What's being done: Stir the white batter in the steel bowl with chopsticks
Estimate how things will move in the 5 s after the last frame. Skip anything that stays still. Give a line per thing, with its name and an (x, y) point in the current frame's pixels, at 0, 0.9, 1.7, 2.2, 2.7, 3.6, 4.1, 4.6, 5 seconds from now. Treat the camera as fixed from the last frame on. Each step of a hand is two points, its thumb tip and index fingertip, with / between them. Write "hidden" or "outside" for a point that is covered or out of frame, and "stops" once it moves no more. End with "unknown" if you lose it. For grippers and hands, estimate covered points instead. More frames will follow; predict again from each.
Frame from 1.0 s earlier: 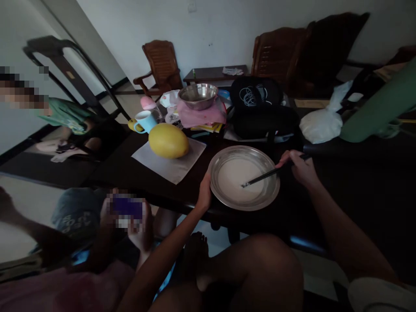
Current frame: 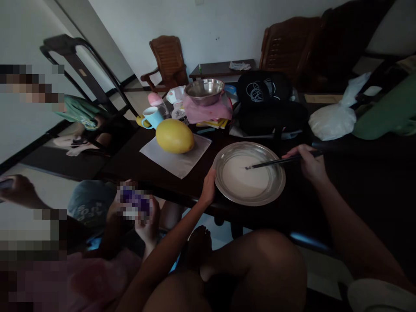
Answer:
pair of black chopsticks: (283, 161) (285, 165) (283, 167) (277, 170) (273, 164) (279, 160) (284, 165) (275, 168) (274, 167)
right hand: (297, 146)/(288, 155) (297, 149)/(285, 156) (297, 147)/(285, 156) (294, 150)/(282, 157) (291, 150)/(280, 157) (294, 148)/(282, 155) (297, 146)/(284, 155) (291, 149)/(280, 156) (289, 150)/(279, 158)

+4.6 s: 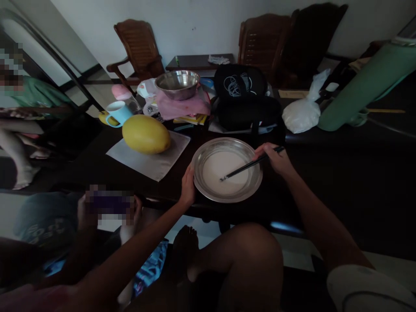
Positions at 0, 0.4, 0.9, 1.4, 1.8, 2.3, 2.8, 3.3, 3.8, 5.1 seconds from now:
pair of black chopsticks: (252, 164) (251, 163) (256, 157) (257, 163) (255, 165) (250, 164) (249, 160) (254, 157) (258, 158) (251, 167)

